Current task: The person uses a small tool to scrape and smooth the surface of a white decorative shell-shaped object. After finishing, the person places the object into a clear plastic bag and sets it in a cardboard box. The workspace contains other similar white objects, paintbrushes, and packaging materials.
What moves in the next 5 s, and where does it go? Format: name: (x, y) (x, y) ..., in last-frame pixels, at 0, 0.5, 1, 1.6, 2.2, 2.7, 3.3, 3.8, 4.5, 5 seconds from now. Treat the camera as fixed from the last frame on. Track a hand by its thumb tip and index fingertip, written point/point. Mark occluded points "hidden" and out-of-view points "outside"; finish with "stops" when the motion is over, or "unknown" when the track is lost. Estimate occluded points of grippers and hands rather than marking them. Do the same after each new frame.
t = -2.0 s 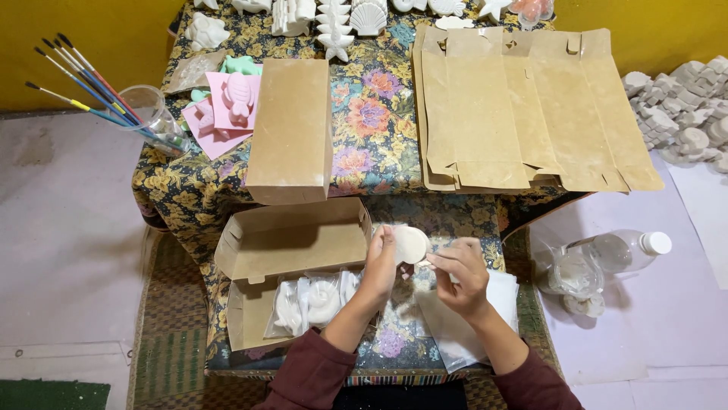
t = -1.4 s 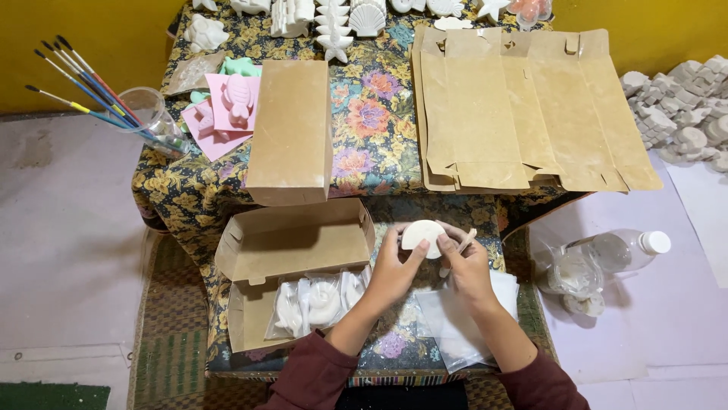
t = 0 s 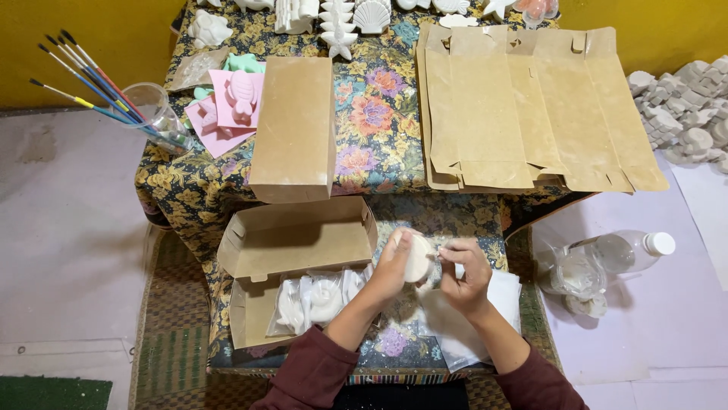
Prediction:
white plaster spiral shell: (416, 257) (425, 275) (410, 254) (422, 268) (425, 269) (432, 248) (412, 250) (415, 259) stops
left hand: (406, 234)/(422, 237) (424, 247)/(436, 255) (392, 227)/(415, 231) (404, 237)/(426, 240) (411, 236)/(430, 244) (409, 234)/(412, 221) (398, 224)/(417, 242) (416, 231)/(423, 248) (418, 230)/(421, 249) (422, 233)/(425, 250)
right hand: (442, 251)/(439, 254) (443, 248)/(441, 250) (431, 264)/(427, 267) (446, 255)/(444, 259) (444, 243)/(442, 242) (438, 238)/(431, 227) (449, 254)/(445, 248) (442, 257)/(443, 254) (443, 252)/(446, 249) (441, 257)/(441, 254)

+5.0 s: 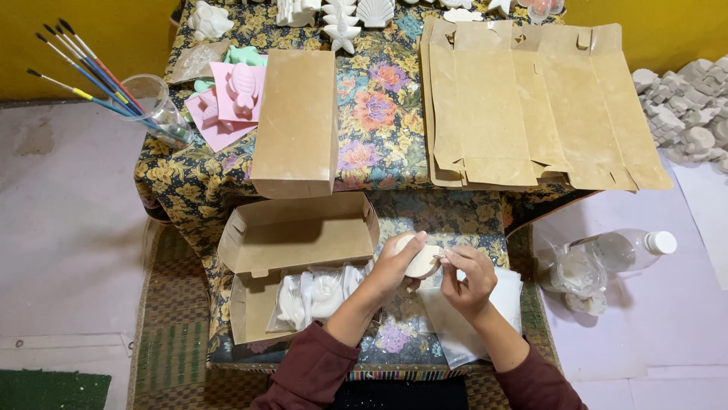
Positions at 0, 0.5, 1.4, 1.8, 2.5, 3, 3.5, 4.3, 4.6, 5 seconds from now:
white plaster spiral shell: (420, 257) (418, 257) (424, 240) (423, 240) (423, 241) (424, 240) (420, 238) (431, 244) (418, 245) (414, 248)
small scraping tool: (442, 257) (437, 266) (439, 240) (446, 236) (434, 239) (441, 231) (437, 236) (446, 267) (450, 279) (424, 258)
left hand: (425, 231)/(428, 248) (422, 232)/(427, 243) (428, 248)/(418, 244) (424, 250)/(417, 242) (423, 248)/(417, 242) (425, 247)/(417, 243) (422, 242)/(413, 240) (432, 251)/(419, 228) (405, 225)/(424, 220) (405, 229)/(413, 232)
right hand: (444, 255)/(444, 252) (435, 262)/(433, 261) (442, 245)/(440, 243) (448, 247)/(447, 248) (435, 248)/(435, 247) (446, 245)/(444, 246) (441, 250)/(438, 252) (430, 263)/(444, 231) (435, 284)/(437, 255) (428, 259)/(430, 256)

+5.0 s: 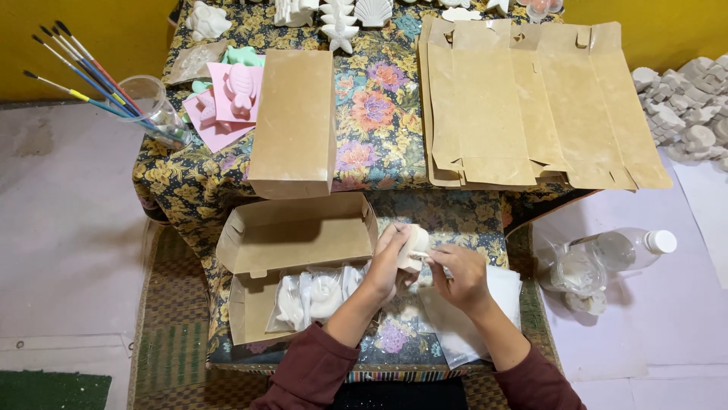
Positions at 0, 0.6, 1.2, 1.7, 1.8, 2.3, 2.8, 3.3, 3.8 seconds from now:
white plaster spiral shell: (413, 247) (413, 246) (418, 247) (417, 247) (422, 259) (425, 245) (414, 248) (416, 253) (419, 258)
small scraping tool: (423, 257) (426, 253) (432, 252) (432, 252) (440, 239) (459, 245) (425, 272) (435, 267) (439, 272)
left hand: (404, 228)/(411, 232) (405, 228)/(408, 231) (411, 230)/(414, 232) (413, 230)/(417, 233) (424, 236)/(425, 239) (412, 231)/(409, 222) (398, 219)/(417, 235) (410, 223)/(421, 240) (418, 228)/(425, 249)
right hand: (427, 259)/(428, 256) (428, 254)/(429, 257) (435, 253)/(439, 254) (432, 253)/(435, 256) (440, 243)/(445, 246) (428, 251)/(429, 225) (425, 278)/(430, 269) (437, 271)/(437, 264) (440, 275)/(437, 266)

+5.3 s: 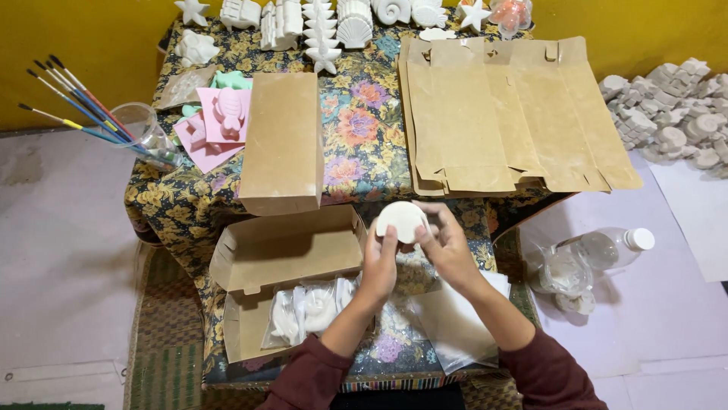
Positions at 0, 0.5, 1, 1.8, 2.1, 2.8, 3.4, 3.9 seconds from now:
white plaster spiral shell: (402, 222) (382, 233) (386, 241) (390, 242) (387, 239) (390, 244) (393, 249) (398, 246)
small scraping tool: hidden (408, 243) (409, 241) (411, 249) (404, 252) (410, 240) (412, 250) (437, 237)
left hand: (390, 226)/(391, 216) (372, 223)/(378, 216) (382, 229)/(387, 218) (377, 222)/(388, 218) (374, 217)/(383, 215) (385, 223)/(401, 215) (386, 229)/(403, 222) (399, 235)/(394, 211)
right hand: (415, 228)/(413, 209) (410, 249)/(410, 242) (411, 247)/(412, 238) (409, 256)/(407, 250) (405, 257)/(398, 251) (416, 241)/(411, 235) (415, 252)/(409, 245) (415, 252)/(407, 218)

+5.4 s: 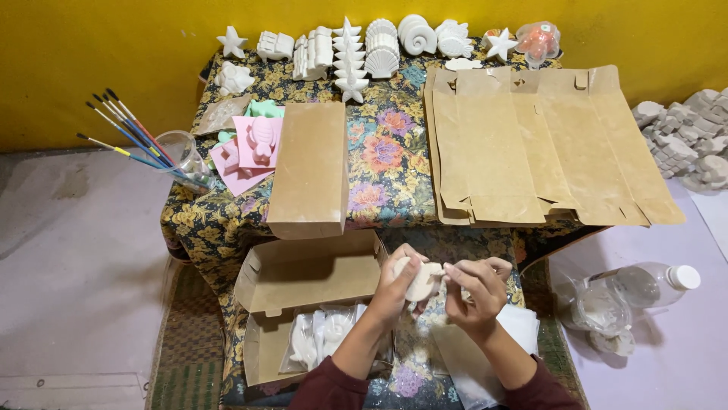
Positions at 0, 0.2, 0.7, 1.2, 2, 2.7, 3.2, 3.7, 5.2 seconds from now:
white plaster spiral shell: (419, 279) (420, 279) (424, 275) (416, 277) (423, 263) (412, 264) (415, 265) (422, 268) (419, 270)
small scraping tool: (442, 272) (443, 272) (457, 262) (440, 272) (464, 280) (442, 265) (425, 266) (436, 262) (442, 257)
left hand: (414, 254)/(425, 260) (414, 255)/(426, 259) (406, 254)/(426, 256) (405, 248)/(425, 257) (371, 262)/(404, 238) (402, 249)/(414, 245) (399, 248)/(413, 246) (405, 250)/(414, 250) (406, 252)/(419, 252)
right hand: (447, 273)/(444, 273) (446, 271)/(444, 271) (461, 262)/(459, 254) (439, 278)/(441, 275) (430, 281)/(442, 256) (444, 269)/(442, 260) (431, 273)/(427, 271) (446, 264)/(437, 263) (450, 264)/(449, 265)

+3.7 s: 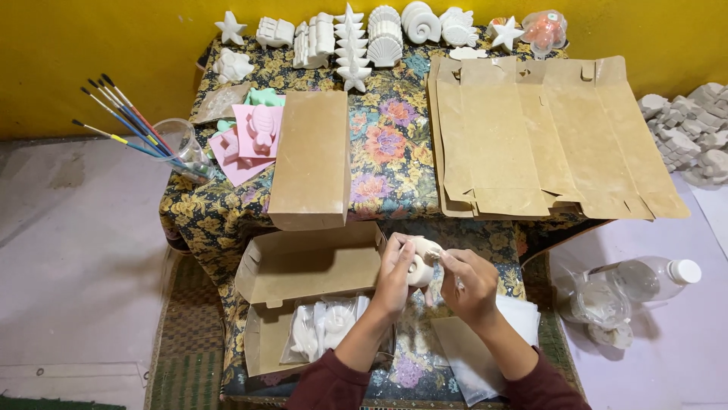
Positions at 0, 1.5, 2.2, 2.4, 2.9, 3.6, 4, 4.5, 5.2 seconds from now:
small scraping tool: (437, 255) (442, 250) (435, 265) (433, 263) (433, 261) (437, 254) (442, 255) (439, 258) (458, 254)
left hand: (405, 242)/(414, 243) (406, 245)/(419, 244) (403, 245)/(413, 244) (400, 242)/(411, 241) (395, 242)/(406, 240) (398, 245)/(410, 245) (407, 245)/(419, 245) (409, 244)/(420, 247) (411, 248)/(426, 256)
right hand: (447, 257)/(437, 256) (450, 256)/(450, 258) (442, 267)/(440, 268) (440, 263)/(436, 265) (439, 264)/(437, 264) (444, 258)/(439, 255) (447, 256)/(443, 251) (444, 264)/(436, 262) (465, 256)/(453, 247)

